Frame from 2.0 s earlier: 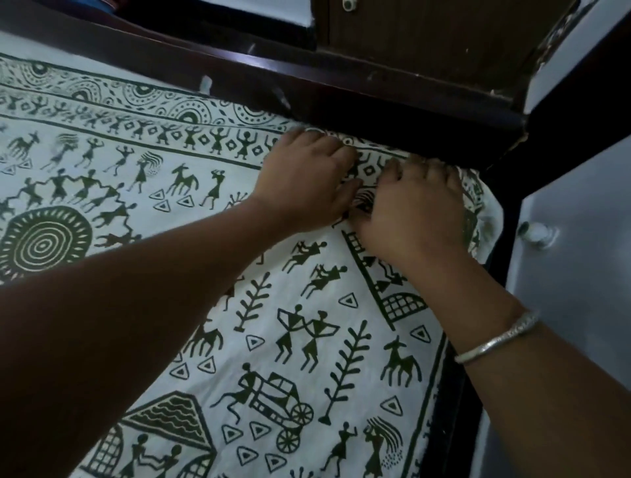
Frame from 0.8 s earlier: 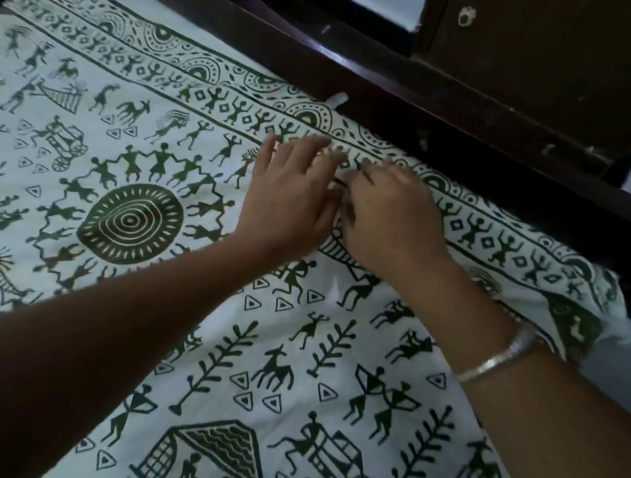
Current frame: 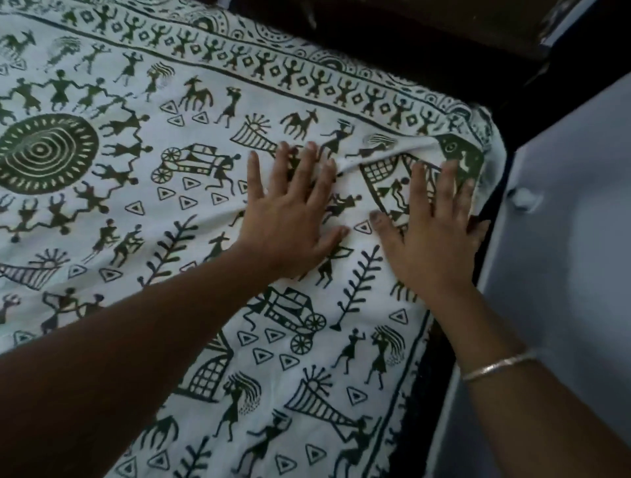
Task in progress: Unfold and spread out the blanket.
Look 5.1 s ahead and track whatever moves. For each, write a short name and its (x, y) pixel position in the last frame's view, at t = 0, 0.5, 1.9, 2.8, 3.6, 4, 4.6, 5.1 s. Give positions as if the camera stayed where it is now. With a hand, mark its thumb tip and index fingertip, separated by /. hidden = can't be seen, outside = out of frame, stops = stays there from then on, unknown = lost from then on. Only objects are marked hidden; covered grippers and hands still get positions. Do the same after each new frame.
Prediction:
green and white patterned bedsheet: (217, 227) (228, 250) (297, 225) (199, 184) outside outside outside outside
left hand: (349, 223)/(329, 151) (442, 331)/(426, 247) (415, 129)/(424, 84) (230, 75)/(218, 35) (123, 79)/(90, 15) (117, 80)/(70, 5) (49, 19)/outside outside
right hand: (373, 209)/(422, 162) (450, 229)/(458, 178) (409, 140)/(441, 92) (233, 104)/(217, 45) (132, 104)/(95, 11) (129, 110)/(86, 10) (22, 3)/outside outside

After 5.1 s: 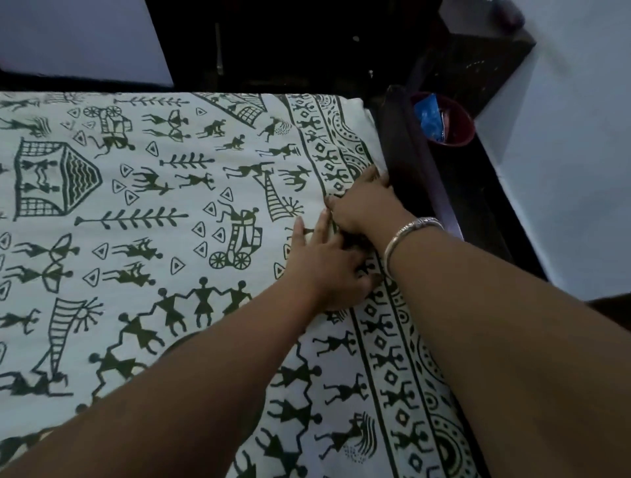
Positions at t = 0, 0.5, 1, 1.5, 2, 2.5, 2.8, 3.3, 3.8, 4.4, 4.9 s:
green and white patterned bedsheet: (197, 256) (208, 250) (190, 249) (173, 265) (182, 292) (179, 347) (188, 392) outside outside outside outside
left hand: (377, 269)/(375, 232) (380, 254)/(371, 206) (378, 266)/(366, 209) (378, 296)/(365, 231) (398, 360)/(406, 294) (376, 449)/(360, 378) outside/(392, 467) outside/(215, 467) outside outside outside
right hand: (330, 197)/(374, 171) (305, 161)/(344, 123) (288, 155)/(327, 119) (301, 139)/(355, 117) (320, 180)/(344, 147) (312, 290)/(334, 240) (328, 344)/(355, 289) (224, 442)/(249, 365) outside outside outside

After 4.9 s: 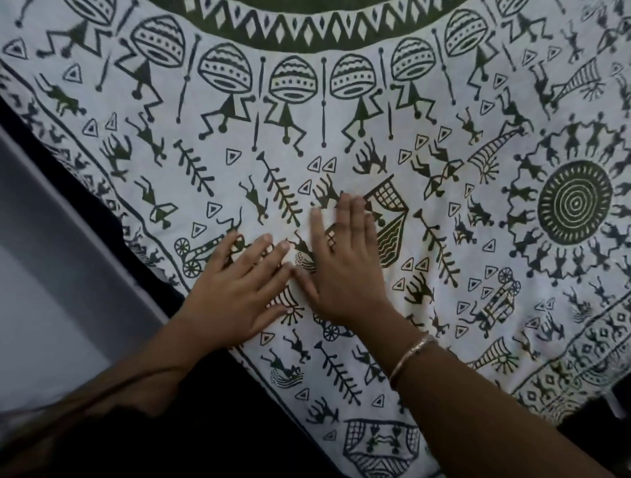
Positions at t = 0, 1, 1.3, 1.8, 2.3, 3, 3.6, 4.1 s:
green and white patterned bedsheet: (355, 177) (267, 115) (225, 72) outside outside outside outside outside
left hand: (282, 297)/(280, 258) (161, 205)/(132, 166) (112, 144)/(59, 102) (51, 76)/outside outside outside outside (80, 82)/(71, 60)
right hand: (293, 261)/(320, 205) (164, 229)/(153, 167) (127, 159)/(129, 79) (65, 71)/outside outside outside outside (79, 84)/(86, 51)

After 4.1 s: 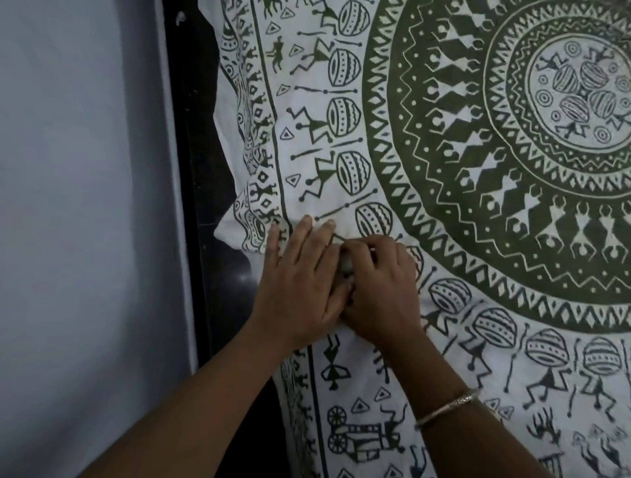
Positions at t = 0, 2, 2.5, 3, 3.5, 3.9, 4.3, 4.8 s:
green and white patterned bedsheet: (444, 217) (606, 407) (534, 398) (570, 421) outside outside outside outside
right hand: (340, 276)/(350, 248) (485, 369)/(510, 376) (376, 341)/(423, 406) (390, 379)/(426, 414) (397, 457)/outside outside outside outside

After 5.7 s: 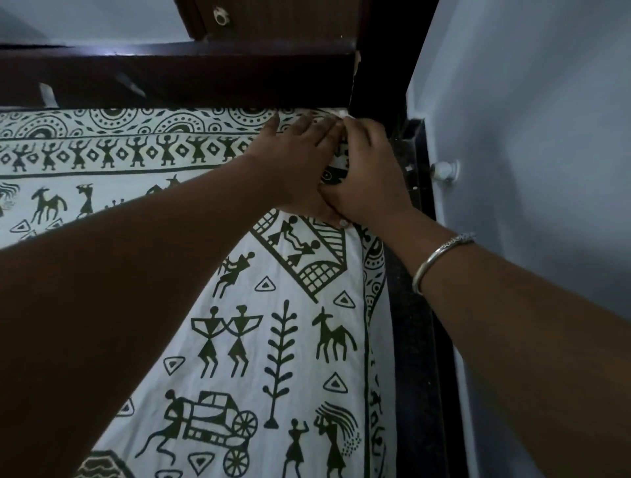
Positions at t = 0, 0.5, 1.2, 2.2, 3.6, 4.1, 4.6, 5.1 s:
green and white patterned bedsheet: (266, 306) (262, 310) (204, 262) (190, 306) outside stops
left hand: (349, 221)/(341, 116) (367, 207)/(346, 129) (376, 255)/(342, 166) (111, 278)/(56, 224) unknown
right hand: (309, 177)/(346, 117) (322, 172)/(334, 145) (348, 183)/(346, 153) (153, 248)/(160, 184) unknown

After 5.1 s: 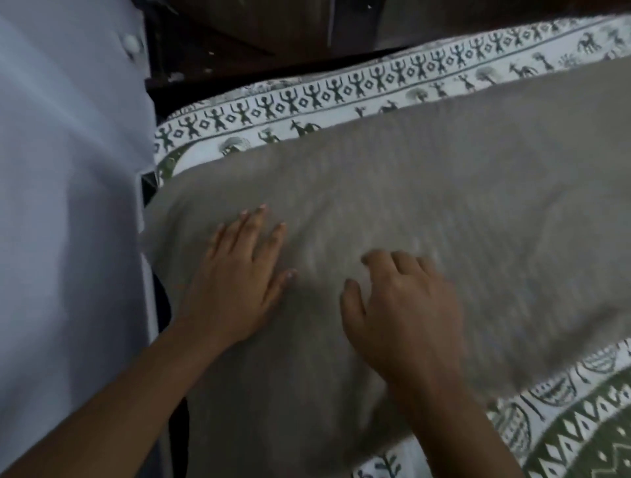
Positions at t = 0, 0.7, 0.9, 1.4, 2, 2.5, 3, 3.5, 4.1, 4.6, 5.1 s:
green and white patterned bedsheet: (562, 424) (370, 112) (370, 111) outside stops
left hand: (286, 266)/(272, 231) (248, 152)/(225, 107) (249, 154)/(225, 100) (350, 248)/(328, 184) unknown
right hand: (353, 287)/(367, 284) (233, 143)/(250, 105) (234, 146)/(247, 103) (352, 196)/(390, 152) unknown

